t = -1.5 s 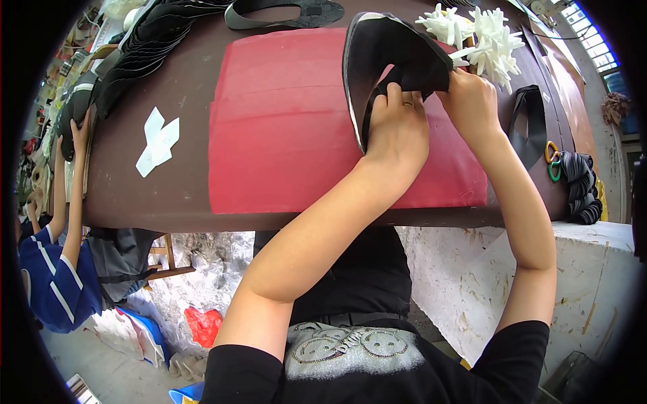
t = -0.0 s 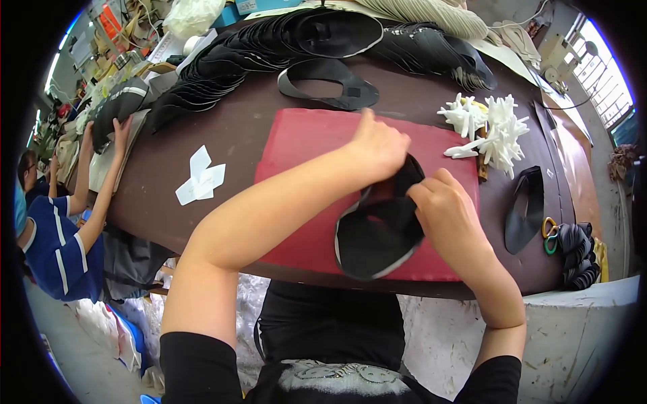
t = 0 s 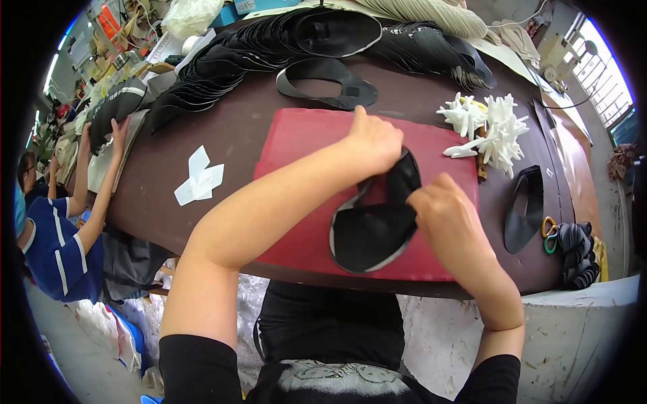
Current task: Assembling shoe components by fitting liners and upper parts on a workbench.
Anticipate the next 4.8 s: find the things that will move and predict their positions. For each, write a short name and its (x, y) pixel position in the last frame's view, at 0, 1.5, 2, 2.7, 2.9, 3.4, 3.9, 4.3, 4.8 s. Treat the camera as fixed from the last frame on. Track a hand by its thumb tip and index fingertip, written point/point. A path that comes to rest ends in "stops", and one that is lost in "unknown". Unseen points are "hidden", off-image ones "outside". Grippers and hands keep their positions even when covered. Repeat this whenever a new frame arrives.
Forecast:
black shoe upper with white toe backing: (369, 222) (318, 171) (324, 168) (341, 177) stops
black fabric shoe liner: (389, 214) (377, 181) (380, 180) (390, 196) (392, 199) (387, 198) (566, 181) (435, 242) (445, 279)
left hand: (393, 144)/(382, 149) (335, 228)/(335, 212) (324, 216)/(322, 209) (318, 214)/(319, 211) (320, 220)/(323, 206) (346, 263)/(347, 216) (345, 268)/(343, 225) (404, 246)/(407, 211) (343, 259)/(351, 246)
right hand: (417, 215)/(418, 216) (364, 218)/(356, 209) (351, 215)/(345, 209) (386, 236)/(381, 232) (385, 239)/(379, 235) (407, 228)/(401, 223) (542, 164)/(537, 148) (434, 222)/(433, 208) (495, 300)/(490, 282)

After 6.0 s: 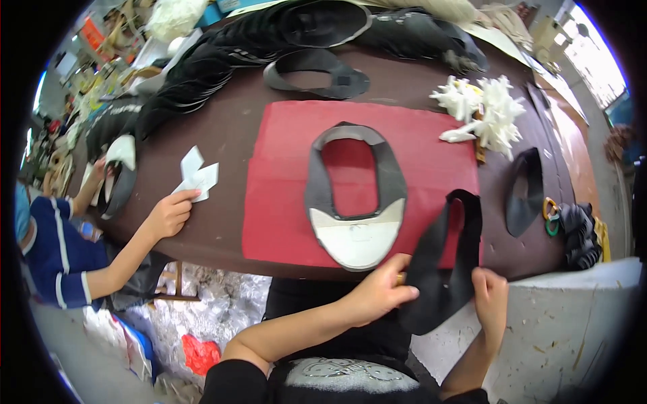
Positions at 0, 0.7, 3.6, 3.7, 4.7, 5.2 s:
black shoe upper with white toe backing: (356, 202) (356, 202) (348, 183) (350, 183) (353, 158) (372, 147)
black fabric shoe liner: (442, 268) (377, 160) (381, 186) (379, 186) (342, 189) (390, 141)
left hand: (414, 293)/(420, 264) (327, 156)/(329, 144) (389, 237)/(398, 207) (389, 240)/(398, 210) (401, 201)/(400, 184) (408, 195)/(400, 180)
right hand: (473, 273)/(471, 275) (417, 132)/(413, 135) (420, 172)/(416, 161) (421, 173)/(416, 162) (426, 161)/(424, 153) (439, 156)/(438, 148)

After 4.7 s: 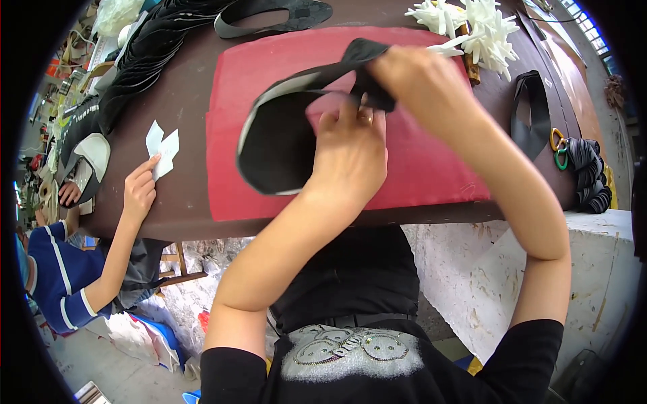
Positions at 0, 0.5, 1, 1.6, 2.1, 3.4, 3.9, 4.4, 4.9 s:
black shoe upper with white toe backing: (298, 91) (320, 80) (329, 88) (397, 53) (433, 105) (282, 132) (177, 187) (160, 217) (202, 170)
black fabric shoe liner: (293, 131) (347, 63) (366, 63) (410, 49) hidden (306, 152) (238, 204) (229, 228) (247, 190)
left hand: (373, 133)/(369, 111) (383, 125)/(370, 108) (396, 114)/(386, 96) (389, 92)/(383, 99) (380, 107)/(381, 107) (253, 179)/(264, 162) (207, 226)/(203, 203) (211, 248)/(207, 233) (225, 211)/(221, 186)
right hand: (396, 77)/(392, 67) (415, 71)/(412, 62) (410, 72)/(413, 65) (420, 68)/(436, 71) (421, 90)/(431, 90) (353, 165)/(329, 115) (282, 226)/(261, 182) (266, 247)/(245, 220) (284, 170)/(265, 159)

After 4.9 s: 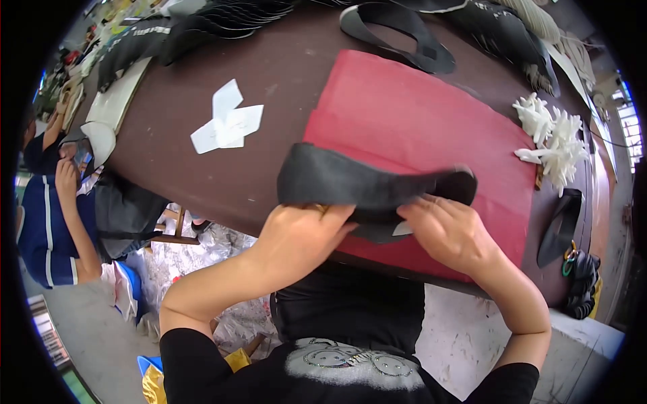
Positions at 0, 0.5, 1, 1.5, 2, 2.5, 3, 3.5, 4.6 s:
black shoe upper with white toe backing: (369, 189) (371, 201) (371, 157) (378, 149) (379, 156) (385, 144) (391, 143) (381, 202) (459, 124)
black fabric shoe liner: (376, 217) (369, 209) (362, 202) (370, 192) (374, 193) (376, 189) (386, 188) hidden (455, 133)
left hand: (333, 225)/(347, 200) (349, 235)/(356, 205) (346, 247)/(350, 219) (355, 226)/(374, 214) (357, 234)/(374, 219) (376, 235)/(391, 212) (390, 242)/(406, 217) (330, 232)/(342, 204) (396, 223)/(404, 203)
right hand: (420, 214)/(410, 198) (428, 236)/(421, 219) (384, 181)/(400, 177) (420, 179)/(431, 172) (401, 176)/(430, 161) (415, 178)/(438, 160) (442, 195)/(459, 172) (415, 268)/(420, 218) (466, 230)/(462, 210)

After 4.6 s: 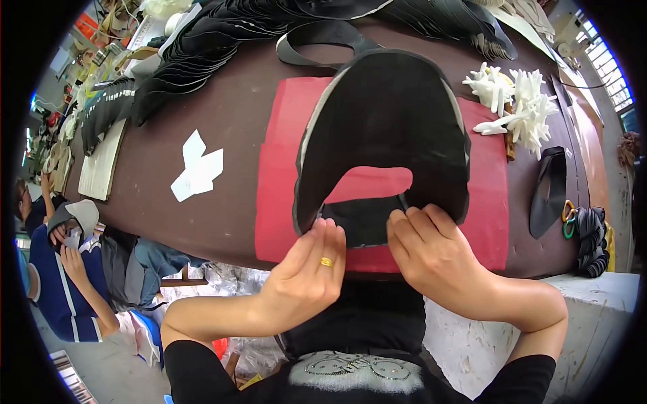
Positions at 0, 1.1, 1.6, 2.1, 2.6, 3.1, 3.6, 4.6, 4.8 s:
black shoe upper with white toe backing: (382, 136) (360, 126) (330, 143) outside (336, 7) stops
black fabric shoe liner: (382, 146) (361, 131) (332, 177) outside (335, 10) stops
black shoe upper with white toe backing: (326, 44) (326, 44) (326, 44) (326, 44) (298, 26) (350, 212) stops
white notched paper pattern: (198, 175) (198, 175) (198, 175) (198, 175) (198, 175) (198, 175) (191, 191) (218, 151) (261, 87)
left hand: (329, 250)/(332, 231) (354, 248)/(357, 241) (321, 249)/(296, 227) (302, 7)/(299, 4) (281, 20)/(280, 28) (215, 214)/(204, 182) (166, 222)/(152, 198) (174, 247)/(167, 231) (169, 244)/(165, 230)
right hand: (407, 242)/(396, 224) (407, 249)/(393, 235) (457, 202)/(456, 193) (432, 184)/(429, 178) (431, 199)/(428, 190) (396, 204)/(415, 132) (177, 209)/(163, 194) (189, 169)/(192, 170) (213, 105)/(212, 93)

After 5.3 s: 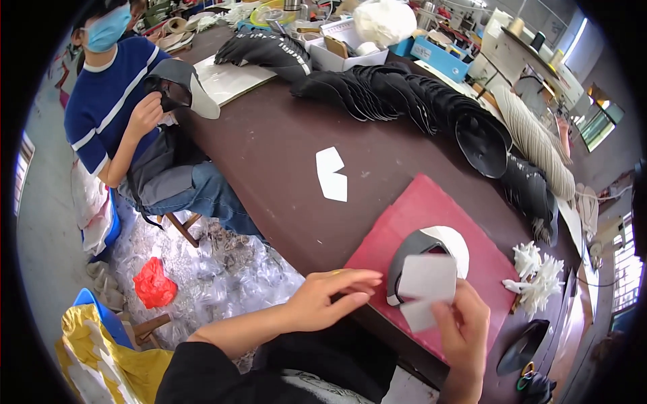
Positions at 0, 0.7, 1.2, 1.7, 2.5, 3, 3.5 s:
black shoe upper with white toe backing: (430, 252) (467, 241) (464, 229) (458, 235) (425, 230) (425, 222) (353, 213)
white notched paper pattern: (427, 289) (501, 282) (496, 257) (487, 265) (431, 266) (418, 260) (393, 271)
left hand: (363, 300)/(377, 278) (489, 286)/(505, 262) (481, 284)/(506, 265) (499, 286)/(495, 284) (471, 290)/(466, 291) (457, 270)/(464, 256) (403, 268)/(399, 254)
right hand: (433, 308)/(432, 292) (517, 309)/(525, 300) (515, 292)/(532, 280) (535, 289)/(548, 279) (494, 282)/(497, 271) (471, 286)/(475, 282) (473, 281)/(481, 283)

